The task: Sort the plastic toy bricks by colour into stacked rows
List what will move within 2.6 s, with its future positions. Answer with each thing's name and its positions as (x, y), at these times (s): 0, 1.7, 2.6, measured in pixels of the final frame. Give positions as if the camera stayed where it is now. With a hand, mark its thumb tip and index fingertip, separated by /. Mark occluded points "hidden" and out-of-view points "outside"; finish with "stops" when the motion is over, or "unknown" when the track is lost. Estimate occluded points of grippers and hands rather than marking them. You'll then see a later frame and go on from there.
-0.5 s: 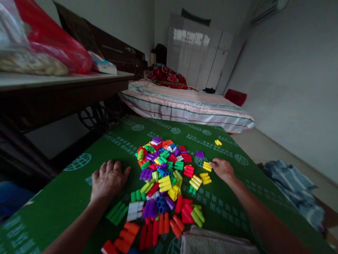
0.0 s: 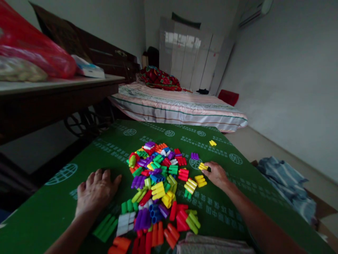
yellow toy brick: (203, 167) (215, 152) (213, 144)
right hand: (204, 171)/(203, 167) (214, 154)/(215, 152) (214, 146)/(211, 143)

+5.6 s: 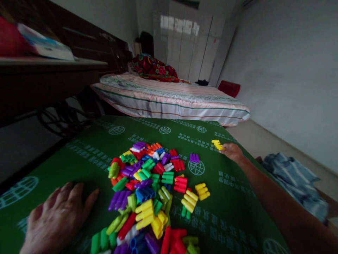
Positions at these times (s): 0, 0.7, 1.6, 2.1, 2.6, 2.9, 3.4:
yellow toy brick: (202, 191) (202, 191) (225, 156) (224, 153) stops
right hand: (220, 151)/(221, 150) (211, 166)/(211, 160) (226, 160)/(226, 157) (226, 157)/(226, 154) stops

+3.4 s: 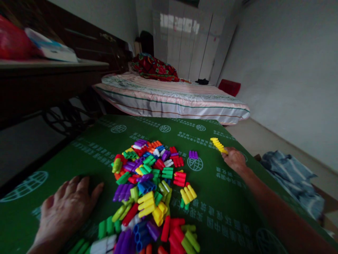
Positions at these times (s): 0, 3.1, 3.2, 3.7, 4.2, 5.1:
yellow toy brick: (188, 194) (218, 147) (210, 154) (206, 161) (203, 166) (196, 175)
right hand: (223, 154)/(223, 150) (214, 153)/(213, 150) (211, 158)/(210, 154) (207, 165)/(205, 161) (205, 170)/(203, 166) (167, 208)/(157, 195)

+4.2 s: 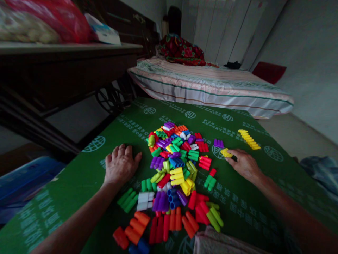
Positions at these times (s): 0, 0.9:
yellow toy brick: (227, 153) (222, 159)
yellow toy brick: (187, 186) (186, 179)
right hand: (228, 158)/(225, 153) (191, 181)/(183, 168)

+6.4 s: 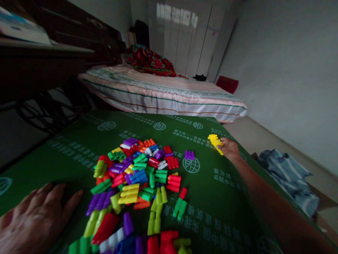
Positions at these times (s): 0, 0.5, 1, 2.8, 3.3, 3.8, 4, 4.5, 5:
right hand: (218, 146)/(219, 140) (217, 145)/(218, 140) (209, 151)/(208, 144) (222, 150)/(224, 145) (220, 147)/(223, 140) (220, 148)/(225, 142) (212, 152)/(212, 147) (137, 197)/(131, 188) (133, 188)/(129, 186)

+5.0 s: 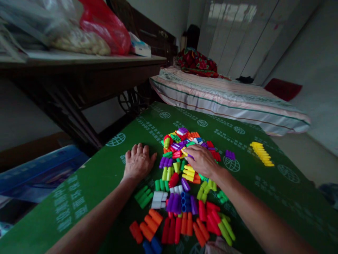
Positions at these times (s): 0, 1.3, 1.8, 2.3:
right hand: (187, 158)/(184, 156) (193, 152)/(191, 148) (194, 162)/(188, 156) (206, 177)/(200, 177)

